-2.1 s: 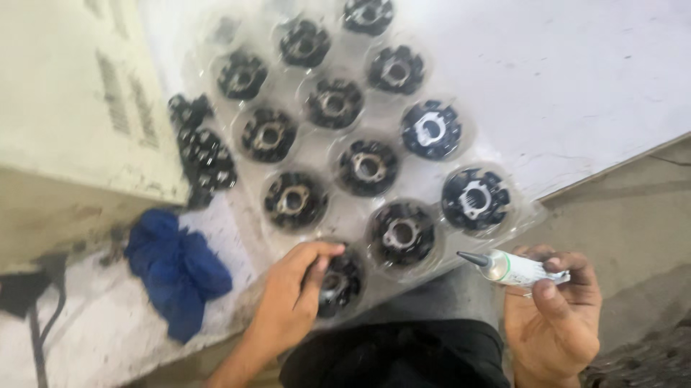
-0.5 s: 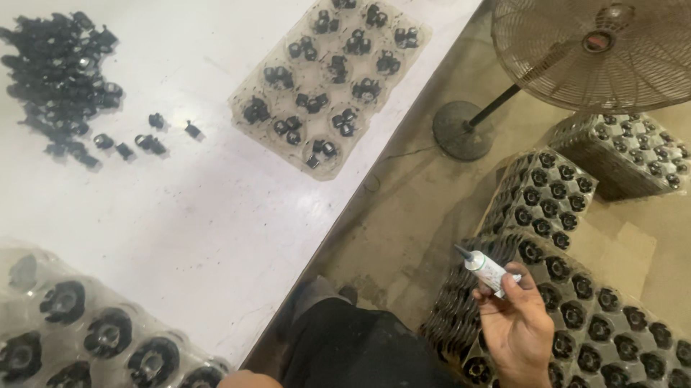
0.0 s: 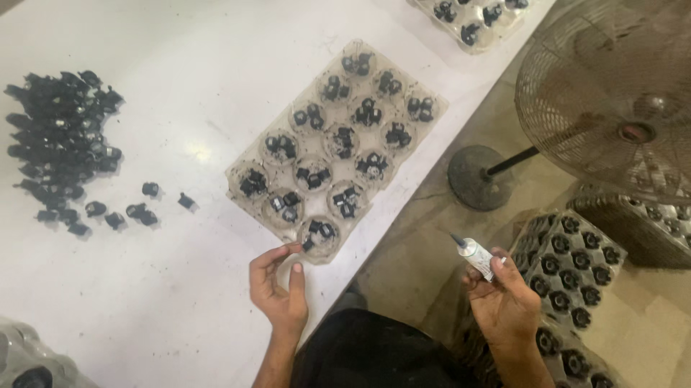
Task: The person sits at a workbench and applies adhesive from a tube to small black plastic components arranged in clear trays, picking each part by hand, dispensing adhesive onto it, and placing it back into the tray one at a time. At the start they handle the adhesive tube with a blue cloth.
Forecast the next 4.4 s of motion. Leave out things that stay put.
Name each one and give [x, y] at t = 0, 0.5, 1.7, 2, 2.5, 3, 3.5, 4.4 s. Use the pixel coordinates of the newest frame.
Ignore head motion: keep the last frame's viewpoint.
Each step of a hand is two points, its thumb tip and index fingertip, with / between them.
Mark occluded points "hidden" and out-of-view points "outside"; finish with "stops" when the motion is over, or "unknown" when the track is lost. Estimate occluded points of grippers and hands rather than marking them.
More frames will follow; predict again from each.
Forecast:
white and blue adhesive tube: [478, 258] [480, 176] [467, 98] [475, 109] [523, 139] [497, 110] [473, 88] [482, 44]
clear parts tray with heavy black smears: [337, 151] [334, 153] [293, 193] [286, 197] stops
cleaner clear tray of small black parts: [475, 16] [475, 16] [475, 16] [475, 16] outside [405, 39] [376, 74] [387, 44]
left hand: [298, 269]/[283, 254] [402, 159]/[401, 140] [360, 176]/[355, 170] [380, 134]/[373, 120] [422, 50]/[413, 52] [377, 112]/[368, 112] [369, 153]/[346, 152] [404, 78]/[383, 67]
right hand: [502, 262]/[495, 252] [501, 175]/[492, 170] [485, 91]/[476, 90] [492, 103]/[483, 100] [547, 135]/[535, 134] [518, 105]/[509, 102] [489, 81]/[482, 77] [501, 53]/[501, 38]

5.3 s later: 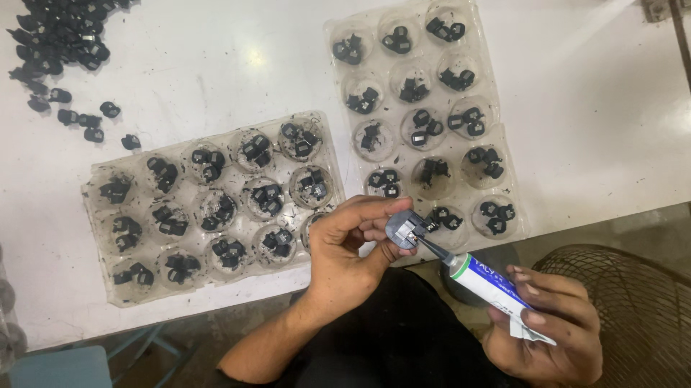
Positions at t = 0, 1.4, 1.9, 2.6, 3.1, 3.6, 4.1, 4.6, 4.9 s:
white and blue adhesive tube: [491, 287] [491, 292] [484, 289] [513, 269] [507, 261] [493, 254] [455, 288] [438, 293] [437, 295]
small black plastic component: [405, 228] [414, 239] [406, 235] [380, 157] stops
small black plastic component: hidden hidden hidden hidden [365, 153] [347, 185] [365, 243] [358, 249] [359, 248]
left hand: [406, 241]/[407, 204] [413, 258]/[424, 220] [399, 247]/[421, 224] [374, 167]/[378, 150] [361, 155]/[364, 148] [368, 189]/[359, 172] [374, 255]/[363, 224] [367, 265]/[359, 226] [370, 266]/[360, 226]
right hand: [496, 302]/[533, 302] [492, 306]/[525, 315] [489, 299]/[516, 308] [524, 281]/[556, 288] [521, 275]/[550, 277] [498, 276]/[528, 265] [462, 298]/[487, 300] [441, 312]/[468, 307] [444, 309]/[466, 311]

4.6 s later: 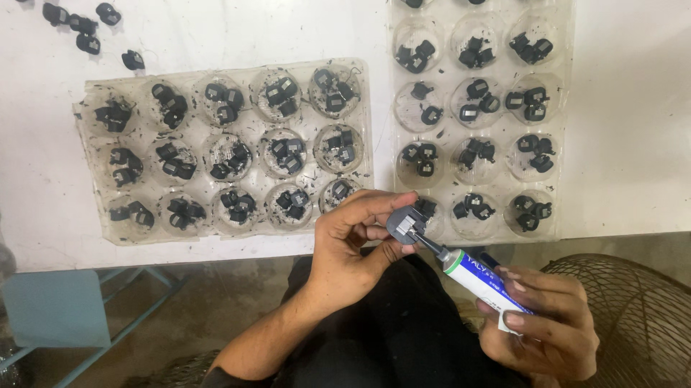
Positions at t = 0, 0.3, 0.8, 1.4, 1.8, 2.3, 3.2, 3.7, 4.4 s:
white and blue adhesive tube: [483, 283] [483, 286] [483, 285] [492, 281] [487, 279] [504, 241] [503, 231] [401, 177] [400, 148]
clear parts tray with heavy black smears: [226, 155] [226, 155] [226, 155] [226, 155] [226, 155] [226, 155] [226, 155] [226, 155] [248, 156]
small black plastic component: [406, 224] [406, 224] [411, 220] [424, 234] [421, 233] [332, 48] [405, 114] [411, 117] [411, 117]
left hand: [411, 243]/[414, 199] [413, 244]/[414, 199] [415, 242]/[416, 196] [413, 250]/[428, 215] [405, 242]/[429, 219] [342, 62]/[331, 39] [407, 132]/[399, 109] [164, 143]/[143, 129] [121, 171]/[109, 158]
right hand: [481, 304]/[520, 306] [485, 300]/[518, 310] [483, 304]/[515, 310] [498, 288]/[531, 309] [494, 287]/[522, 300] [519, 257]/[538, 259] [512, 250]/[523, 238] [385, 179]/[397, 175] [395, 156]/[404, 145]

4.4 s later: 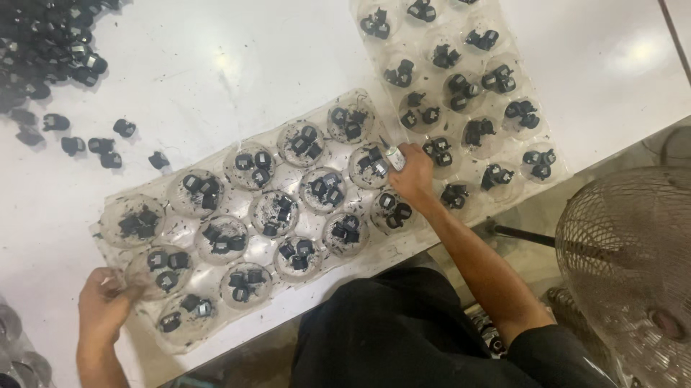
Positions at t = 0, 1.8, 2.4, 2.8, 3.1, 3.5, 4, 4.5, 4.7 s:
white and blue adhesive tube: [394, 157] [594, 158] [530, 232] [518, 196] [453, 167] [344, 195] hidden hidden hidden
clear parts tray with heavy black smears: [270, 213] [519, 60] [543, 72] [543, 72] hidden hidden hidden hidden hidden
cleaner clear tray of small black parts: [461, 93] [461, 93] [435, 114] [377, 166] [300, 220] [197, 288] [245, 233] [219, 231] [219, 231]
right hand: [392, 167]/[396, 154] [581, 162]/[592, 164] [521, 217]/[529, 218] [493, 196]/[504, 191] [430, 178]/[440, 168] [333, 210]/[337, 199] [312, 213]/[315, 197] [268, 267]/[270, 253] [274, 265]/[275, 252]

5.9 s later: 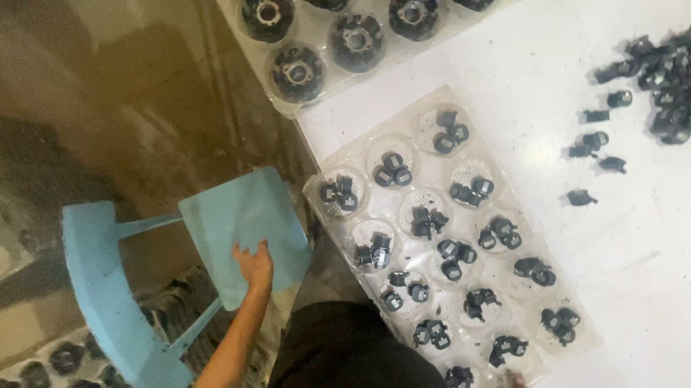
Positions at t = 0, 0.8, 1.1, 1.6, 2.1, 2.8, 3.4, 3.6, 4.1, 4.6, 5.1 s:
white and blue adhesive tube: hidden outside outside [433, 307] [375, 316] [359, 311] [360, 310] [359, 312] [366, 323] [366, 312] [386, 326]
cleaner clear tray of small black parts: [456, 259] [448, 232] [469, 219] stops
small black plastic component: hidden hidden hidden [401, 199] [364, 225] [365, 232] [367, 231] [368, 230] [364, 247] [365, 244] [382, 206]
left hand: [258, 238]/[255, 235] [319, 182]/[314, 168] [375, 204]/[401, 205] [387, 201]/[419, 197] [357, 236]/[377, 216] [352, 242]/[381, 222] [355, 244]/[384, 220] [356, 244]/[383, 220] [352, 250]/[379, 243] [350, 240]/[376, 237] [374, 218]/[393, 198]
right hand: [488, 343]/[497, 347] [502, 377]/[510, 378] [494, 384]/[501, 379] [416, 310]/[444, 297] [374, 321]/[388, 343] [339, 317]/[360, 333] [344, 316]/[357, 332] [349, 317]/[359, 333] [364, 321]/[374, 349] [358, 311]/[368, 333] [382, 328]/[393, 354]

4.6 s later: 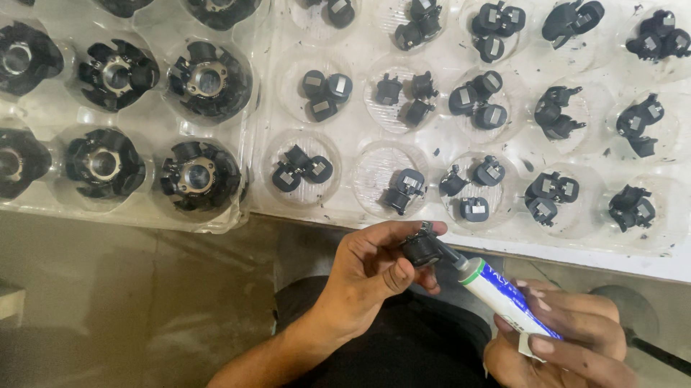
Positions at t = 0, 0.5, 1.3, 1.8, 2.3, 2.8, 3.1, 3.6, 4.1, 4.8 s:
white and blue adhesive tube: [503, 300] [539, 289] [546, 280] [561, 282] [504, 301] [502, 308] [501, 312] [502, 314] [525, 309] [512, 304]
small black plastic component: [421, 248] [388, 193] [375, 159] stops
small black plastic component: [397, 200] hidden hidden [363, 192] [394, 238] [411, 238] [417, 241] [418, 238] [429, 246] [430, 248]
left hand: [403, 265]/[422, 227] [396, 213]/[388, 174] [407, 207]/[389, 193] [373, 201]/[371, 185] [404, 254]/[383, 207] [416, 257]/[417, 209] [418, 262]/[424, 211] [420, 262]/[423, 209] [434, 271]/[435, 219] [414, 263]/[433, 230]
right hand: [494, 306]/[536, 322] [536, 295]/[587, 312] [558, 287]/[607, 310] [570, 294]/[609, 307] [503, 314]/[553, 321] [493, 313]/[552, 334] [492, 321]/[541, 343] [489, 327]/[537, 346] [517, 321]/[568, 334] [507, 302]/[556, 328]

